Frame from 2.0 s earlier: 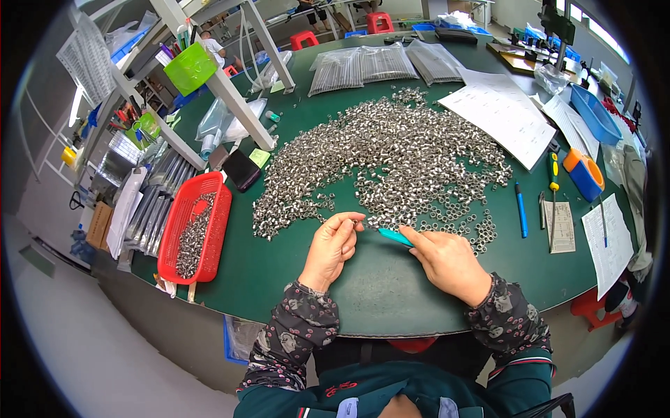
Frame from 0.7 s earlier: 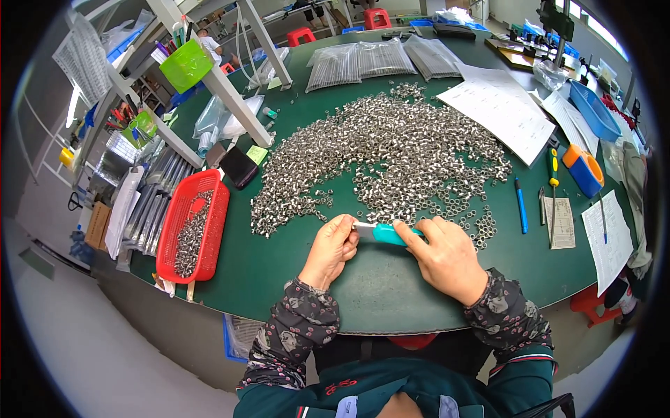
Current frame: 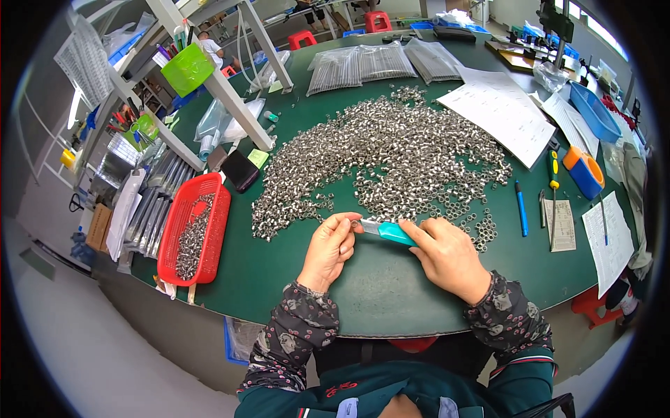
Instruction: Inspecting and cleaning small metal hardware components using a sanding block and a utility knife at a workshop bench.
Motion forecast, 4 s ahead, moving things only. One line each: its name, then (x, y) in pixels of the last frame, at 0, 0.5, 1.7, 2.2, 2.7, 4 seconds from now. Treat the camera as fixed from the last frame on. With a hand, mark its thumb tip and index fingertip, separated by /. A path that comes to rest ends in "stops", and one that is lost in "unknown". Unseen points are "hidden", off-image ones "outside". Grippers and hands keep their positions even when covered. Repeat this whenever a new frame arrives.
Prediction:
teal utility knife: (396, 233) (380, 235) (610, 302) (591, 279) (541, 311) (507, 314)
small metal ring: (355, 224) (329, 226) hidden hidden hidden hidden
left hand: (347, 219)/(356, 219) (324, 216)/(331, 219) (296, 215)/(296, 212) (268, 206)/(271, 205) (272, 210)/(271, 203) (378, 284)/(369, 273)
right hand: (417, 252)/(405, 224) (399, 254)/(395, 218) (603, 294)/(603, 297) (579, 284)/(579, 271) (537, 318)/(543, 299) (512, 320)/(522, 296)

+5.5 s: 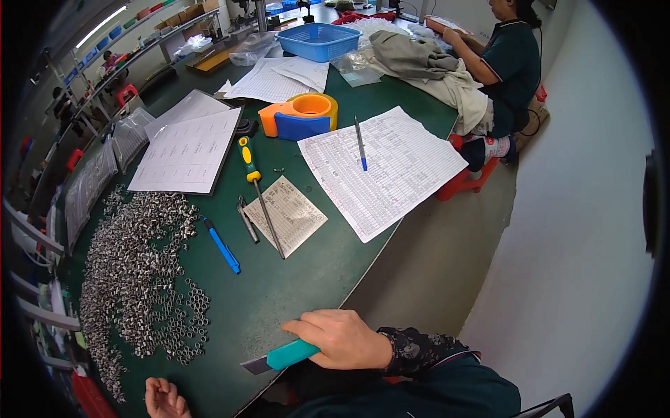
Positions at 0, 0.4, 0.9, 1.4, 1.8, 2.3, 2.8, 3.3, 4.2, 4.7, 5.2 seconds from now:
teal utility knife: (289, 354) (286, 355) (287, 353) (287, 353) (306, 327) (237, 357) (136, 348) (155, 364) stops
small metal ring: hidden hidden hidden hidden hidden (177, 350) (132, 370) (137, 365) (146, 370) stops
left hand: (151, 387)/(155, 385) (173, 352)/(159, 345) (178, 356)/(171, 355) (154, 362)/(152, 354) (172, 371)/(171, 367) (177, 355)/(172, 358) (131, 374)/(130, 369) (136, 370)/(136, 365) (139, 369)/(145, 367) stops
right hand: (306, 347)/(286, 328) (307, 349)/(286, 329) (307, 346)/(287, 327) (307, 344)/(288, 328) (315, 327)/(298, 316) (243, 360)/(221, 347) (160, 354)/(137, 341) (178, 370)/(151, 355) (183, 369)/(159, 357) (184, 366)/(156, 357) (184, 363)/(155, 357)

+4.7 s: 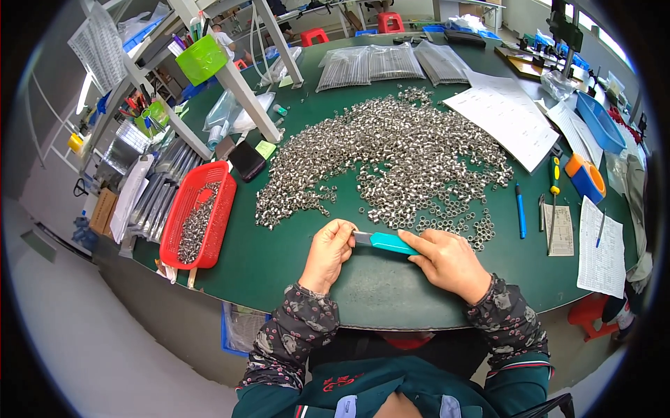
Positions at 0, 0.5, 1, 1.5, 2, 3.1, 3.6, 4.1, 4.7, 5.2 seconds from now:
teal utility knife: (392, 242) (391, 242) (402, 222) (390, 240) (389, 243) (391, 243) (393, 240) (396, 234) (391, 237) (388, 234)
small metal ring: (353, 233) (352, 231) (343, 222) (346, 222) (348, 230) (350, 241) (354, 244) (348, 223) (349, 229) (320, 214)
left hand: (347, 223)/(355, 231) (344, 220)/(352, 233) (337, 219)/(347, 230) (337, 221)/(343, 217) (341, 222)/(348, 228) (348, 228)/(345, 241) (353, 232)/(348, 244) (341, 225)/(345, 218) (346, 228)/(351, 224) (312, 215)/(321, 214)
right hand: (416, 261)/(404, 235) (418, 259)/(404, 233) (423, 247)/(417, 217) (417, 262)/(406, 234) (416, 261)/(403, 237) (427, 251)/(407, 235) (435, 246)/(412, 232) (424, 252)/(411, 226) (422, 252)/(406, 229) (423, 256)/(405, 239)

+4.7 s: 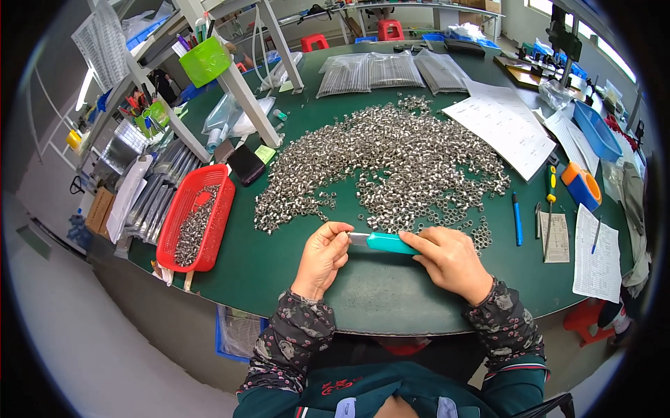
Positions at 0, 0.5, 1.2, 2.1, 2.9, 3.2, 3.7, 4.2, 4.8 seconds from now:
small metal ring: (348, 235) (319, 220) (342, 224) (339, 225) (345, 236) (341, 232) stops
left hand: (345, 234)/(350, 230) (311, 221)/(320, 220) (334, 226)/(338, 219) (333, 226)/(339, 221) (337, 227)/(347, 233) (332, 224)/(343, 237) (332, 225)/(344, 231) (333, 226)/(340, 224) (338, 228)/(342, 226)

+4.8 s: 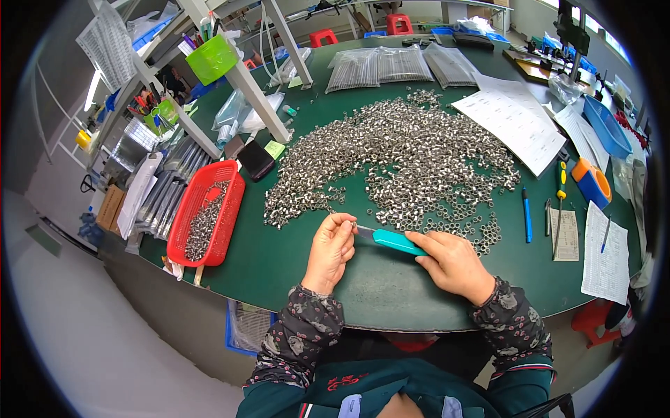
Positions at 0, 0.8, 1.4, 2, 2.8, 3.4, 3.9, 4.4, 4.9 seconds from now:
teal utility knife: (396, 241) (393, 239) (396, 244) (397, 235) (394, 244) (394, 241) (396, 239) (394, 245) (403, 228)
right hand: (422, 262)/(412, 236) (417, 260)/(410, 235) (420, 264)/(411, 239) (421, 257)/(415, 231) (416, 265)/(409, 240) (418, 263)/(410, 236) (420, 260)/(412, 232) (418, 264)/(408, 240) (426, 251)/(421, 222)

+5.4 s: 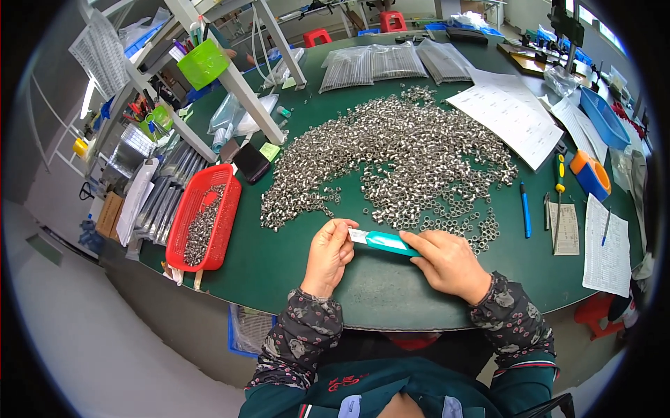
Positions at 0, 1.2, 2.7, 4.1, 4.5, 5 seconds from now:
teal utility knife: (389, 242) (408, 213) (400, 231) stops
small metal ring: (349, 229) (333, 218) (358, 210) (358, 217) stops
left hand: (342, 223)/(352, 226) (332, 218)/(337, 219) (350, 210)/(356, 205) (352, 208)/(360, 214) stops
right hand: (417, 260)/(405, 235) (430, 239)/(426, 209) (423, 250)/(414, 226) stops

